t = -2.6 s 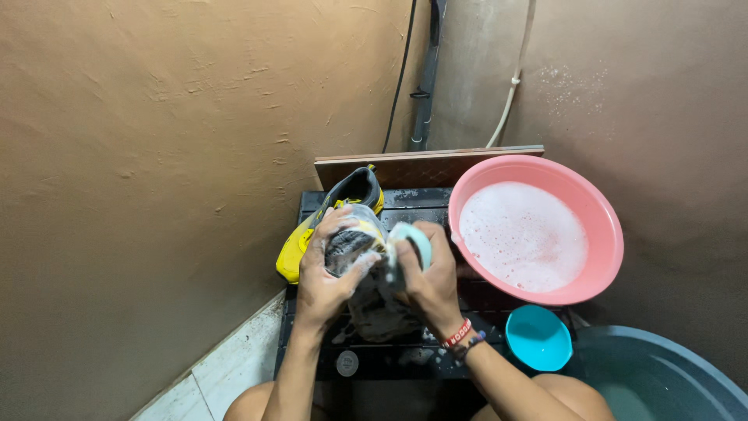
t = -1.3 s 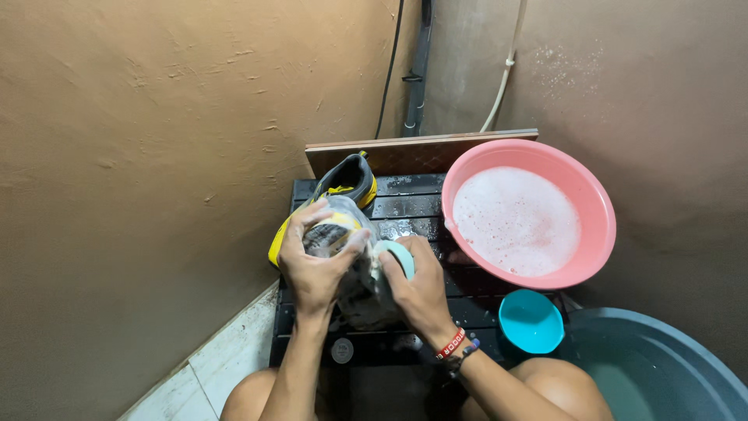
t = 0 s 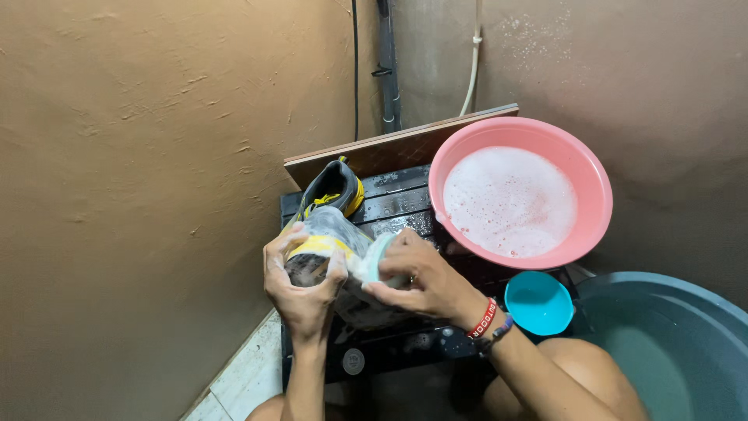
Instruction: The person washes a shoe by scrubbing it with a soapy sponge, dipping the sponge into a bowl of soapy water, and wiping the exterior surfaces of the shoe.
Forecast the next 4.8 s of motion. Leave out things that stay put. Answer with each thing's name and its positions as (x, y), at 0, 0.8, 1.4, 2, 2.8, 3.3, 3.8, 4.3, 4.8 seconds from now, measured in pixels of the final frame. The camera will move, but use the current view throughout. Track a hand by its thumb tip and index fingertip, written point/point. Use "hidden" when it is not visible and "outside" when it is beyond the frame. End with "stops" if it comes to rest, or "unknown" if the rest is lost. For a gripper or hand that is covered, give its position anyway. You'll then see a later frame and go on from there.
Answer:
yellow and gray shoe: (345, 264) (338, 262) (350, 267) (357, 268) (357, 268) (359, 279) (368, 277) (347, 278) (350, 276)
pale blue scrubber with handle: (375, 260) (372, 269) (409, 291) (393, 278) (387, 266) (414, 264) (414, 251) (395, 279) (405, 265)
left hand: (342, 250)/(305, 239) (344, 248)/(309, 236) (354, 253)/(304, 232) (351, 268)/(319, 235) (349, 260)/(319, 229) (341, 277)/(313, 220) (375, 304)/(303, 224) (359, 287)/(301, 248) (354, 279)/(296, 250)
right hand: (367, 288)/(397, 292) (360, 299)/(394, 306) (407, 303)/(429, 303) (381, 278)/(404, 284) (381, 259)/(398, 272) (401, 259)/(414, 272) (404, 240)/(425, 258) (381, 291)/(424, 291) (391, 264)/(417, 267)

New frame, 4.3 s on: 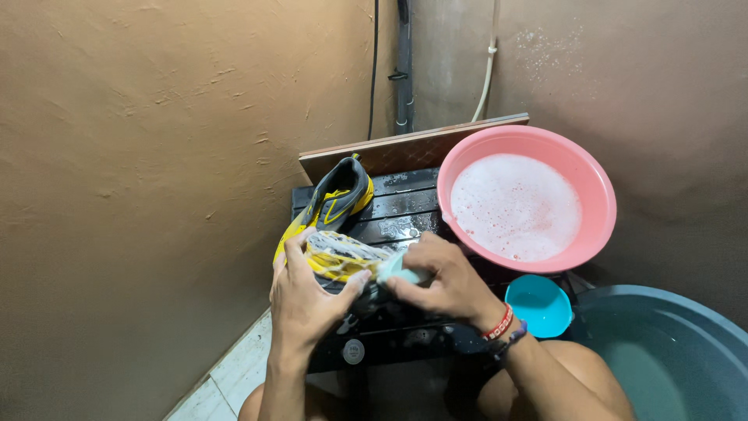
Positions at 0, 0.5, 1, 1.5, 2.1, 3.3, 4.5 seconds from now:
pale blue scrubber with handle: (400, 269) (410, 257) (387, 269) (401, 260) (389, 258) (402, 244) (445, 235)
left hand: (365, 275)/(312, 235) (360, 268)/(307, 238) (362, 266)/(307, 238) (358, 262)/(307, 239) (358, 269)/(311, 231) (387, 259)/(332, 233) (337, 262)/(285, 231)
right hand: (386, 279)/(427, 282) (397, 256)/(421, 261) (371, 282)/(398, 286) (385, 259)/(412, 270) (379, 263)/(404, 272) (381, 257)/(409, 261) (442, 222)/(453, 242)

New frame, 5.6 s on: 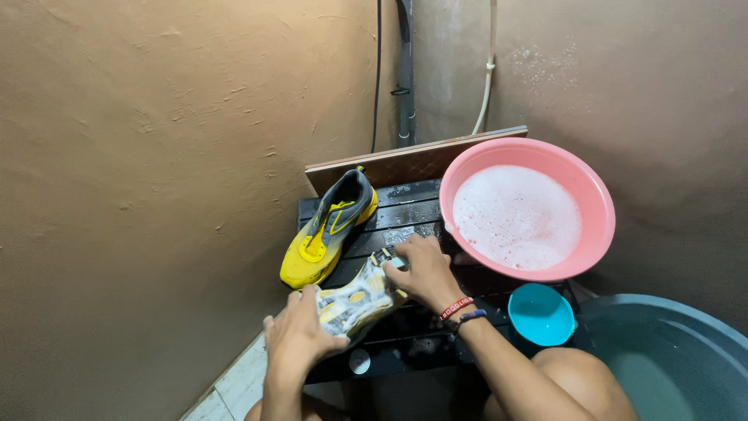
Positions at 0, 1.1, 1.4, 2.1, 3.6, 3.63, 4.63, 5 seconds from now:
yellow and gray shoe: (348, 304) (363, 293) (357, 302) (353, 297) (349, 304) (349, 304) (353, 309) (361, 304)
pale blue scrubber with handle: (397, 262) (405, 275) (404, 274) (401, 276) (397, 276) (398, 276) (390, 281) (399, 277)
left hand: (349, 343)/(316, 294) (378, 316)/(363, 263) (353, 334)/(353, 282) (349, 330)/(357, 275) (364, 337)/(373, 266) (365, 337)/(373, 266) (373, 338)/(374, 283) (368, 323)/(381, 274)
right hand: (385, 265)/(403, 271) (391, 277)/(405, 275) (394, 276)/(408, 273) (389, 280)/(403, 277) (387, 286)/(400, 283) (385, 288)/(398, 286) (380, 295)/(392, 292) (394, 284)/(395, 279)

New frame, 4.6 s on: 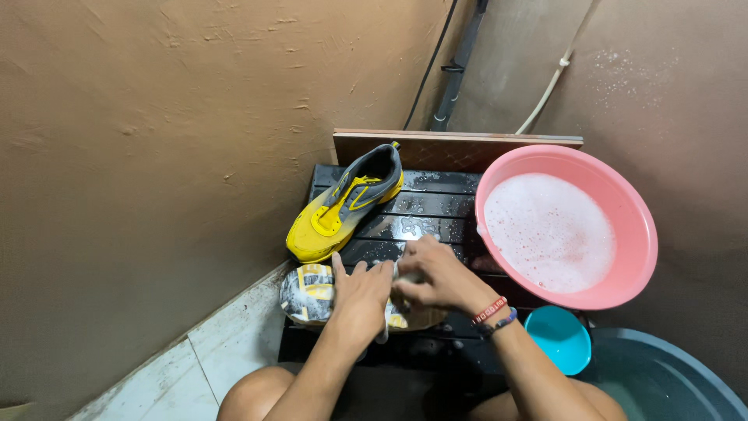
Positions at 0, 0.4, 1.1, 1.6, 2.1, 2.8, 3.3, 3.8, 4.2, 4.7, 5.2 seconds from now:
yellow and gray shoe: (360, 297) (369, 292) (372, 293) (388, 246) (404, 240) (395, 224) (411, 255) (406, 246) (410, 262) (408, 251) (385, 238)
pale blue scrubber with handle: (406, 275) (414, 272) (417, 252) (480, 240) (466, 235) (425, 271) (450, 280) (422, 301) (449, 269) (412, 309) (403, 296)
left hand: (376, 331)/(387, 273) (372, 314)/(395, 265) (374, 331)/(394, 267) (397, 287)/(372, 210) (406, 272)/(367, 181) (387, 210)/(367, 164) (421, 237)/(424, 212) (400, 214)/(404, 197) (414, 231)/(420, 218) (397, 215)/(406, 199) (365, 196)/(372, 180)
right hand: (393, 289)/(404, 286) (407, 278)/(408, 273) (421, 262)/(416, 247) (484, 216)/(475, 208) (468, 217)/(469, 206) (400, 280)/(424, 253) (428, 283)/(445, 261) (396, 299)/(409, 283) (426, 267)/(447, 251) (390, 310)/(399, 291) (380, 297)/(389, 282)

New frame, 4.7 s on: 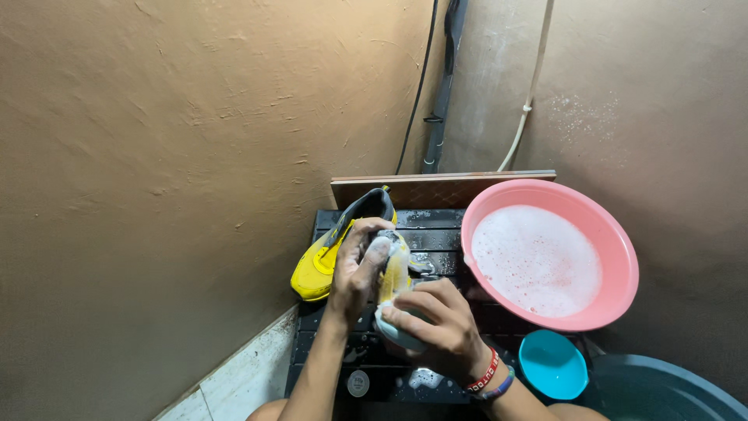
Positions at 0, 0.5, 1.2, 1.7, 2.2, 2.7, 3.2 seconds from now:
yellow and gray shoe: (395, 276) (376, 267) (376, 262) (387, 273) (393, 286) (406, 301) (417, 300)
pale blue scrubber with handle: (400, 327) (393, 317) (395, 296) (436, 272) (433, 258) (441, 265) (449, 255)
left hand: (383, 244)/(392, 230) (356, 230)/(363, 216) (360, 236)/(366, 219) (374, 246)/(360, 200) (378, 263)/(383, 219) (410, 289)/(403, 258) (404, 298)/(406, 260)
right hand: (381, 329)/(386, 311) (373, 320)/(380, 305) (372, 300)/(388, 284) (428, 251)/(429, 256) (432, 246)/(439, 236) (420, 268)/(434, 244) (434, 249)/(446, 246)

